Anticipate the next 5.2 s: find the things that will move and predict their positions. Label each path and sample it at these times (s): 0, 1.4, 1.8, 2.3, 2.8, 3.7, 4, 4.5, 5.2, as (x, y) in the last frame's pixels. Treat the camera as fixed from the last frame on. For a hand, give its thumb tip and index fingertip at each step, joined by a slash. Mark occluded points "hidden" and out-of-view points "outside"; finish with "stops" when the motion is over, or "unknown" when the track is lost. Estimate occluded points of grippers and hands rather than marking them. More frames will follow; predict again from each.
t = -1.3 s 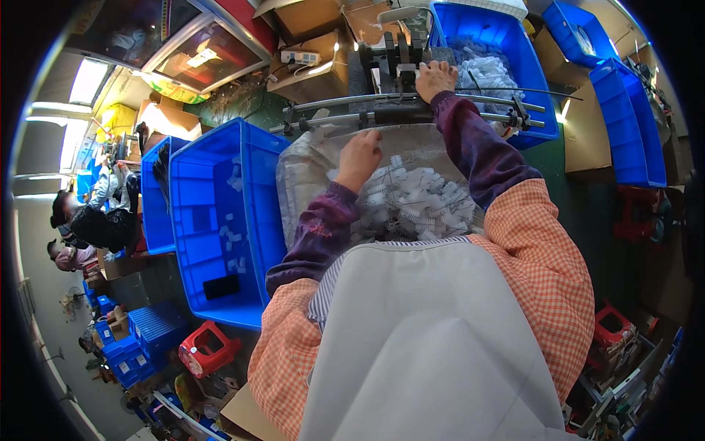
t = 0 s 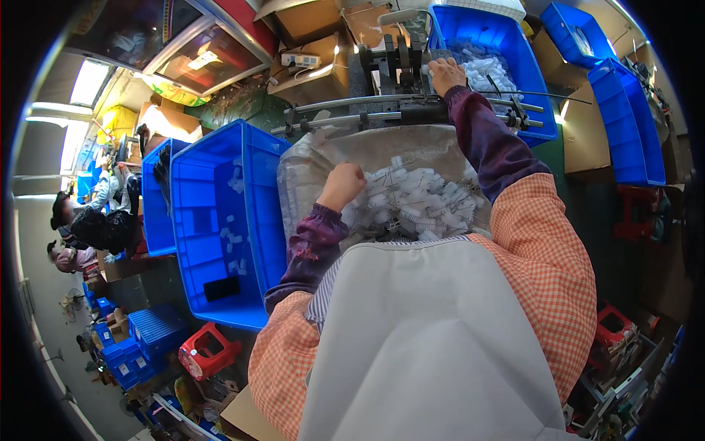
small white bristle brush: (426, 69) (426, 69) (425, 70) (424, 70) (424, 69) (424, 68) (426, 67) (419, 103) (425, 69)
right hand: (432, 71)/(431, 68) (432, 72)/(431, 69) (431, 72)/(430, 68) (433, 73)/(430, 67) (434, 71)/(428, 65) (428, 69)/(428, 66) (431, 68)/(430, 65) (429, 109)/(427, 97) (433, 72)/(432, 69)

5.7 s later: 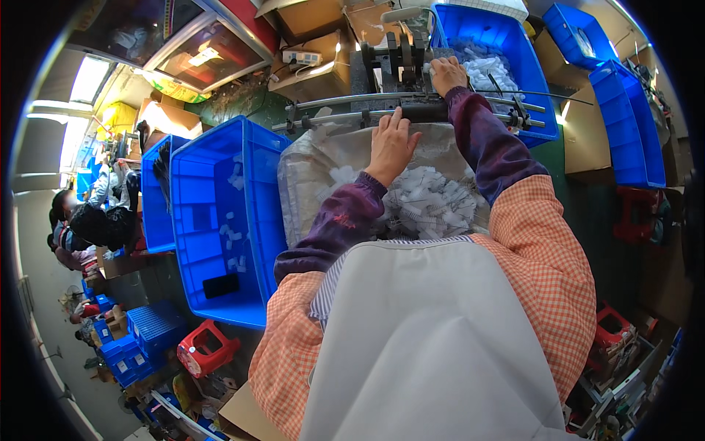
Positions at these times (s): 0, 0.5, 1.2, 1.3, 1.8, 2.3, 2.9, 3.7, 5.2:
small white bristle brush: (426, 67) (427, 67) (403, 66) (405, 67) hidden hidden hidden hidden hidden
small white bristle brush: hidden hidden hidden hidden hidden (402, 134) (428, 68) (417, 67) hidden
small white bristle brush: hidden hidden hidden hidden hidden hidden hidden (362, 176) (433, 69)
left hand: (418, 136)/(407, 123) (418, 138)/(407, 125) (353, 166)/(351, 163) (352, 164)/(350, 161) (351, 142)/(351, 137) (395, 131)/(390, 124) (369, 179)/(361, 167) (358, 185)/(354, 181) (370, 167)/(358, 156)
right hand: (433, 70)/(433, 66) (434, 68)/(433, 64) (414, 74)/(419, 71) (417, 74)/(422, 71) (460, 63)/(459, 61) (410, 134)/(402, 133) (435, 71)/(432, 68) (427, 74)/(433, 71) (439, 71)/(437, 69)

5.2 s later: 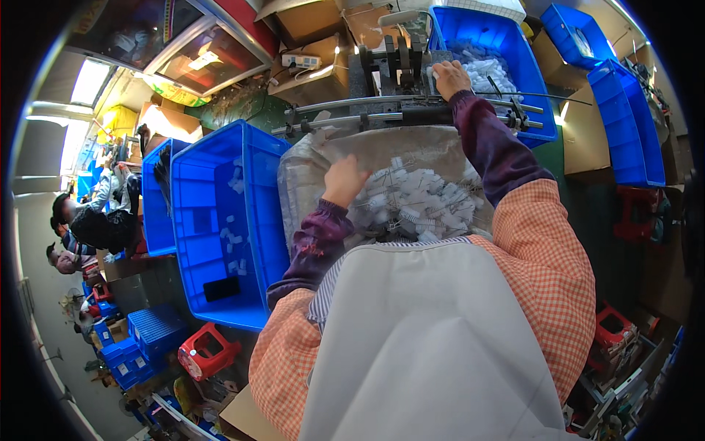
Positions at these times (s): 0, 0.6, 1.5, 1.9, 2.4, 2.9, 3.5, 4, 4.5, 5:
small white bristle brush: (430, 72) (425, 71) (423, 72) (480, 34) hidden hidden hidden hidden hidden hidden
small white bristle brush: hidden hidden hidden (392, 143) (430, 71) (425, 70) (421, 71) (417, 71) (471, 40) hidden
small white bristle brush: hidden hidden hidden hidden hidden hidden hidden hidden (393, 149) (430, 71)
left hand: (368, 171)/(356, 160) (366, 185)/(355, 176) (348, 158)/(344, 149) (388, 142)/(388, 136) (384, 188)/(375, 173) (379, 196)/(373, 184) (369, 179)/(374, 166) (371, 151)/(373, 149) (385, 141)/(387, 136) (364, 167)/(350, 163)
right hand: (436, 73)/(433, 72) (431, 72)/(430, 68) (435, 75)/(437, 73) (457, 60)/(457, 51) (437, 74)/(435, 72) (433, 72)/(430, 69) (429, 76)/(435, 73) (429, 77)/(432, 72) (462, 53)/(467, 45) (438, 74)/(433, 71)

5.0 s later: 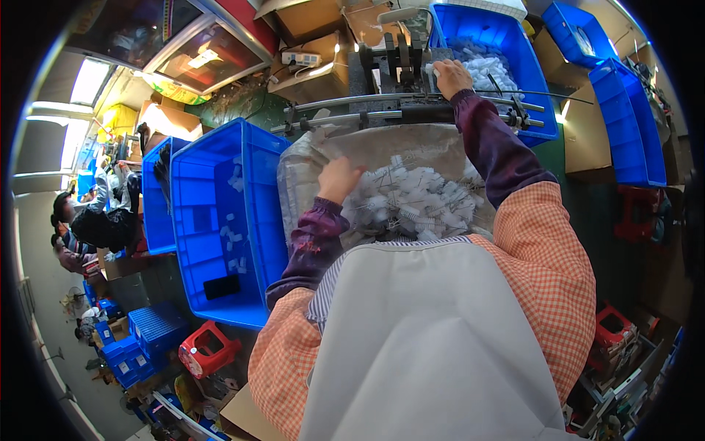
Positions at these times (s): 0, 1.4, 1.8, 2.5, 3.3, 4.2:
small white bristle brush: (430, 68) (424, 68) (423, 68) (424, 67) (408, 105) (425, 68)
left hand: (364, 165)/(349, 161) (358, 184)/(352, 176) (358, 184)/(352, 177) (359, 184)/(351, 175) (406, 106)/(399, 107) (414, 129)/(405, 120)
right hand: (437, 72)/(433, 69) (430, 69)/(430, 67) (428, 68)/(428, 66) (430, 68)/(429, 65) (416, 116)/(410, 106) (433, 71)/(431, 67)

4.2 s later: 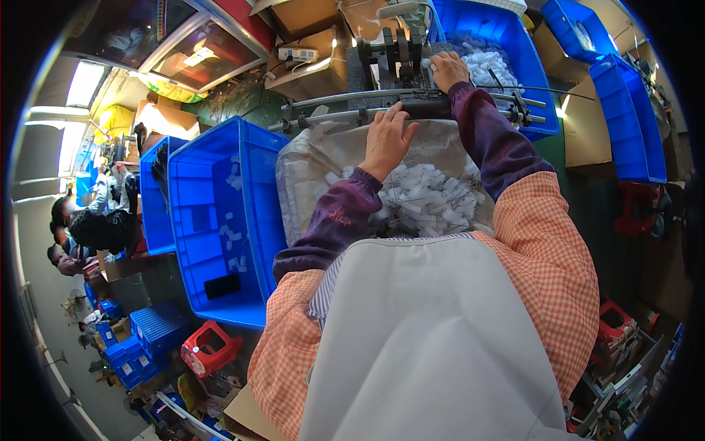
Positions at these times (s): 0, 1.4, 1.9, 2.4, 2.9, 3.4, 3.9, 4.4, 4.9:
small white bristle brush: (425, 63) (400, 63) (431, 62) hidden hidden hidden hidden hidden hidden
small white bristle brush: hidden (351, 169) (347, 165) (336, 162) (337, 163) (338, 162) (335, 165) (347, 159) (395, 154)
left hand: (415, 125)/(405, 116) (356, 175)/(344, 169) (351, 167)/(345, 161) (341, 162)/(336, 156) (344, 163)/(337, 156) (345, 162)/(339, 155) (344, 164)/(338, 157) (353, 160)/(347, 152) (386, 153)/(384, 146)
right hand: (434, 65)/(432, 61) (413, 69)/(418, 66) (446, 61)/(447, 60) (446, 58)/(446, 58) (449, 56)/(444, 56) (450, 64)/(449, 63) (454, 69)/(454, 67) (483, 98)/(484, 101) (413, 139)/(400, 132)

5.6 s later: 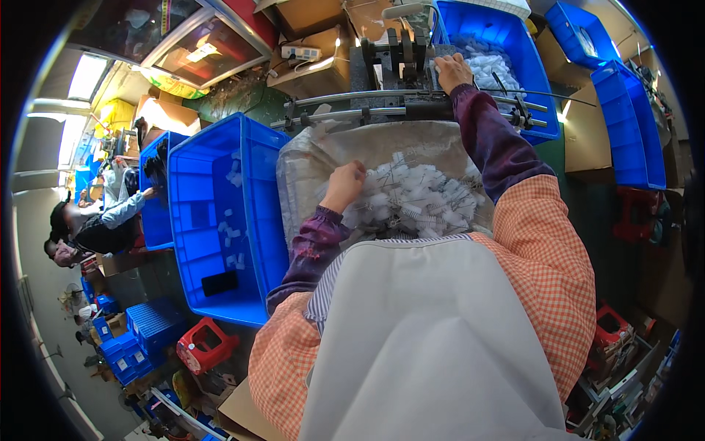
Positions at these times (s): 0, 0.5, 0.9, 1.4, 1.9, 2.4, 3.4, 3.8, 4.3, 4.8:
small white bristle brush: (432, 64) (429, 64) (434, 65) (403, 64) (442, 64) hidden hidden hidden hidden hidden
small white bristle brush: (365, 173) (367, 157) (358, 144) (365, 143) (378, 141) (403, 135) (429, 64) (431, 64) (417, 64) (486, 18)
small white bristle brush: hidden hidden hidden hidden hidden hidden (396, 159) (397, 158) (394, 153) (405, 144)
left hand: (364, 175)/(362, 169) (373, 156)/(371, 149) (362, 149)/(358, 138) (360, 144)/(358, 135) (371, 144)/(368, 137) (395, 140)/(392, 131) (390, 151)/(389, 144) (391, 149)/(390, 143) (385, 149)/(383, 143) (396, 141)/(394, 136)
right hand: (439, 68)/(437, 65) (436, 67)/(431, 61) (444, 70)/(448, 65) (418, 72)/(420, 66) (454, 68)/(453, 63) (432, 103)/(424, 93) (437, 65)/(435, 61) (438, 72)/(444, 67) (429, 71)/(432, 66) (480, 40)/(485, 36)

